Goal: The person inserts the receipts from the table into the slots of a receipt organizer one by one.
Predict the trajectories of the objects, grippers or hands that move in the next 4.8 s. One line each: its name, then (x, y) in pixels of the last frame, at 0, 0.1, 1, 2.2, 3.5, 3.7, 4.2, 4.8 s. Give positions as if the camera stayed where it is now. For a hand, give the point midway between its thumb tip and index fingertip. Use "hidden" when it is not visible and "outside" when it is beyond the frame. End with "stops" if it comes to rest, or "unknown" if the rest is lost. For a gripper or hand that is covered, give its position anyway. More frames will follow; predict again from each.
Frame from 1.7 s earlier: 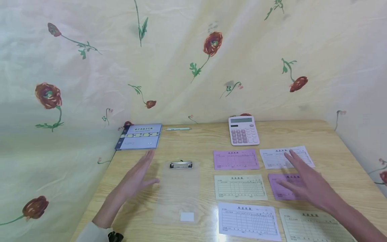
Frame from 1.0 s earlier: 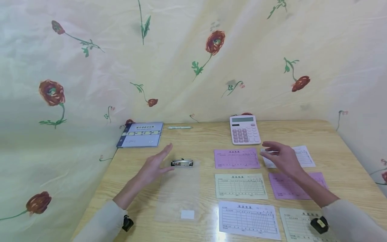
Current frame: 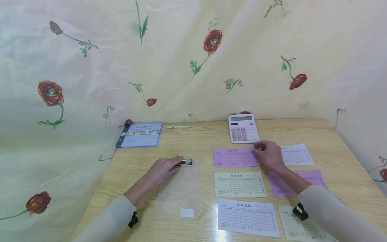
pink receipt: (236, 157) (236, 157) (234, 156) (209, 162) (180, 185) (179, 184) (179, 184) (178, 181)
right hand: (259, 148) (259, 148) (257, 146) (235, 148) (201, 170) stops

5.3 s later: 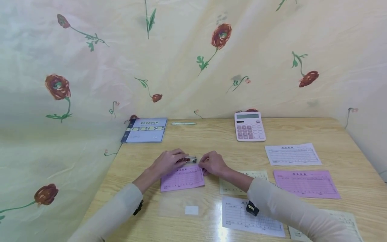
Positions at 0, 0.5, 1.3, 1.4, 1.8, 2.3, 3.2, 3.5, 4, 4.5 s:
pink receipt: (183, 178) (182, 177) (182, 172) (182, 172) (183, 169) stops

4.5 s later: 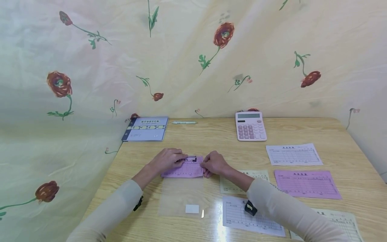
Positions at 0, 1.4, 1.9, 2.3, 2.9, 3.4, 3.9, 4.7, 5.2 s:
pale green receipt: (246, 182) (246, 182) (246, 182) (246, 182) (246, 182) (247, 182) (248, 181) (236, 175) (214, 179)
right hand: (208, 167) (223, 151) (248, 150) (263, 160) (270, 173) (268, 173) (268, 169) (257, 160) (234, 162)

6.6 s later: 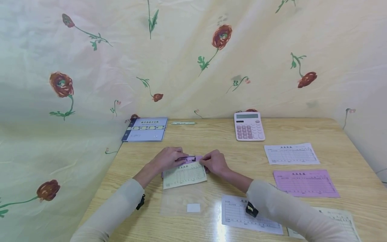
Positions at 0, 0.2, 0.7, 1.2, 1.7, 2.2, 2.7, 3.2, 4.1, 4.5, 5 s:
pale green receipt: (184, 175) (184, 173) (184, 174) (183, 172) (183, 167) stops

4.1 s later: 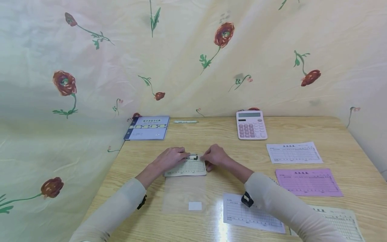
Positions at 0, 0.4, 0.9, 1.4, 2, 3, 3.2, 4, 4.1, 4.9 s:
right hand: (208, 160) (209, 160) (209, 160) (209, 160) (207, 159) (208, 159) (208, 159) (227, 147) (230, 147) (266, 177)

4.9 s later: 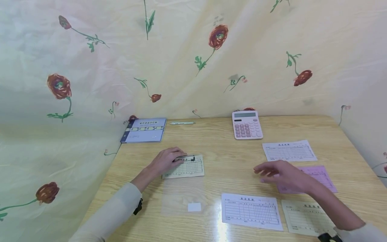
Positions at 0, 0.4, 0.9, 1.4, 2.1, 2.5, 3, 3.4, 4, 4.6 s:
white receipt: (251, 212) (251, 212) (251, 212) (251, 210) (253, 205) (251, 197) (242, 188) (225, 181) (205, 179) (190, 178)
right hand: (262, 176) (272, 189) (275, 197) (273, 202) (274, 193) (274, 185) (266, 174) (247, 166) (226, 165) (211, 164)

